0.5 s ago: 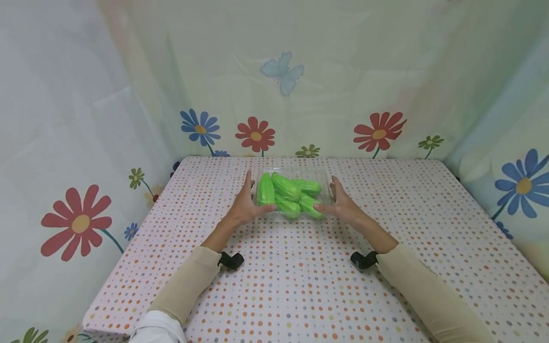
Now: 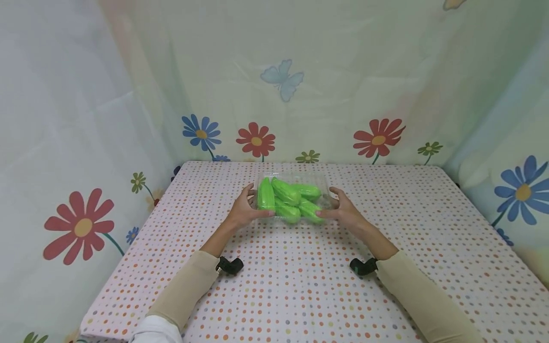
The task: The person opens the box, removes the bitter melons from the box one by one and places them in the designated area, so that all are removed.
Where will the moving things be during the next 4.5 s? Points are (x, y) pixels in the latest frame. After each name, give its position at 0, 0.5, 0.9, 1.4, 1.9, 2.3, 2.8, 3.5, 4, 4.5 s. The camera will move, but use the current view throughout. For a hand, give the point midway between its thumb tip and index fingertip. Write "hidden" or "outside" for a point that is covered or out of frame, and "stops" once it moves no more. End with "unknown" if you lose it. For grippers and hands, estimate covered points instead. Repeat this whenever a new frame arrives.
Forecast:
left hand: (275, 197) (275, 199) (276, 200) (276, 201) (277, 205) (277, 206) (274, 213) (273, 211) (264, 202) (264, 186)
right hand: (336, 199) (336, 200) (335, 200) (335, 202) (336, 205) (335, 207) (336, 213) (339, 215) (336, 202) (340, 177)

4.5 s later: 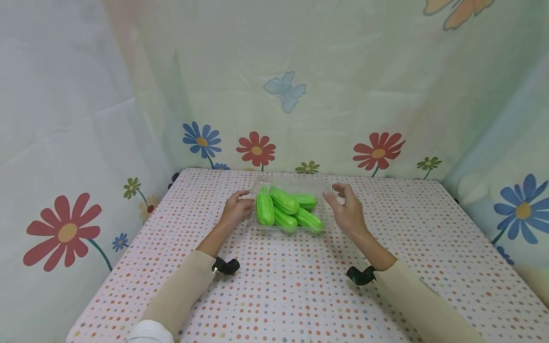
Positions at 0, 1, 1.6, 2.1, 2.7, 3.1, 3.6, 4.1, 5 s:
clear plastic clamshell box: (292, 205) (291, 201) (292, 202) (294, 203) (293, 213) (293, 213) (292, 217) (285, 220) (283, 220)
left hand: (263, 195) (266, 196) (271, 199) (271, 204) (271, 210) (273, 210) (272, 210) (265, 209) (263, 207)
right hand: (341, 188) (339, 177) (339, 180) (341, 181) (343, 187) (339, 189) (336, 194) (330, 198) (304, 199)

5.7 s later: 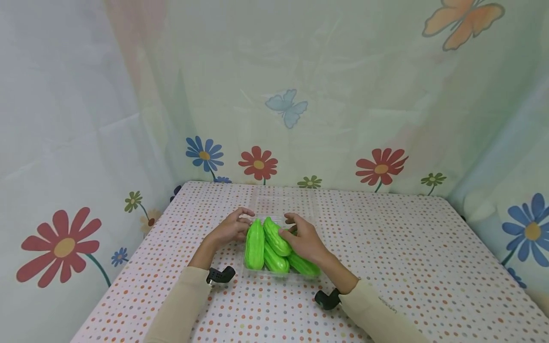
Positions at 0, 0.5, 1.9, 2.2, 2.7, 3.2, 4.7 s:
green bitter melon: (277, 237) (276, 238) (276, 237) (276, 235) (288, 232) (305, 225) (332, 214)
right hand: (293, 222) (288, 226) (285, 227) (287, 227) (298, 223) (310, 217) (340, 205)

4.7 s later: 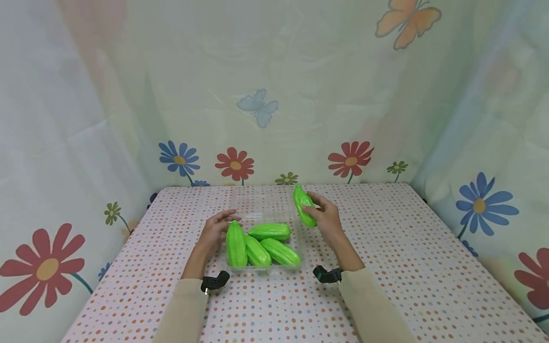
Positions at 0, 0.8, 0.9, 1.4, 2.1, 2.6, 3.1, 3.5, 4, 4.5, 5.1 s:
green bitter melon: (305, 206) (313, 207) (313, 206) (314, 211) (313, 217) stops
right hand: (317, 199) (325, 198) (325, 199) (325, 204) (322, 210) (322, 211) (321, 211) (322, 213) (323, 213) (324, 213) (324, 207)

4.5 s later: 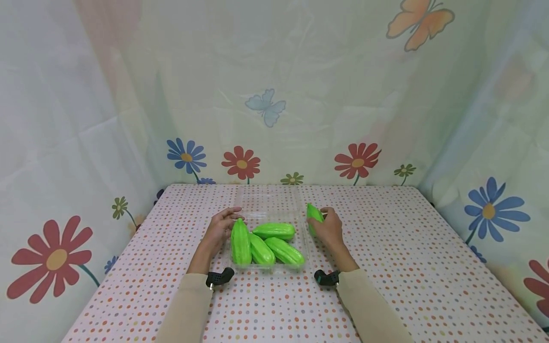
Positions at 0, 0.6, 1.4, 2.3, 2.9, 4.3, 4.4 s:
right hand: (329, 213) (328, 208) (304, 205) (262, 228) (252, 234) stops

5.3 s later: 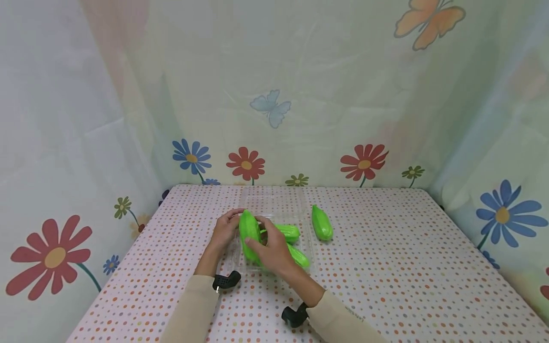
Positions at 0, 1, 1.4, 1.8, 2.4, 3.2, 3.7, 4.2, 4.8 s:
green bitter melon: (250, 236) (268, 215) (279, 209) (289, 206) (302, 203) (320, 198) (328, 198) (331, 200) (333, 202)
right hand: (262, 226) (279, 206) (289, 199) (299, 197) (313, 196) (332, 192) (341, 193) (344, 194) (346, 197)

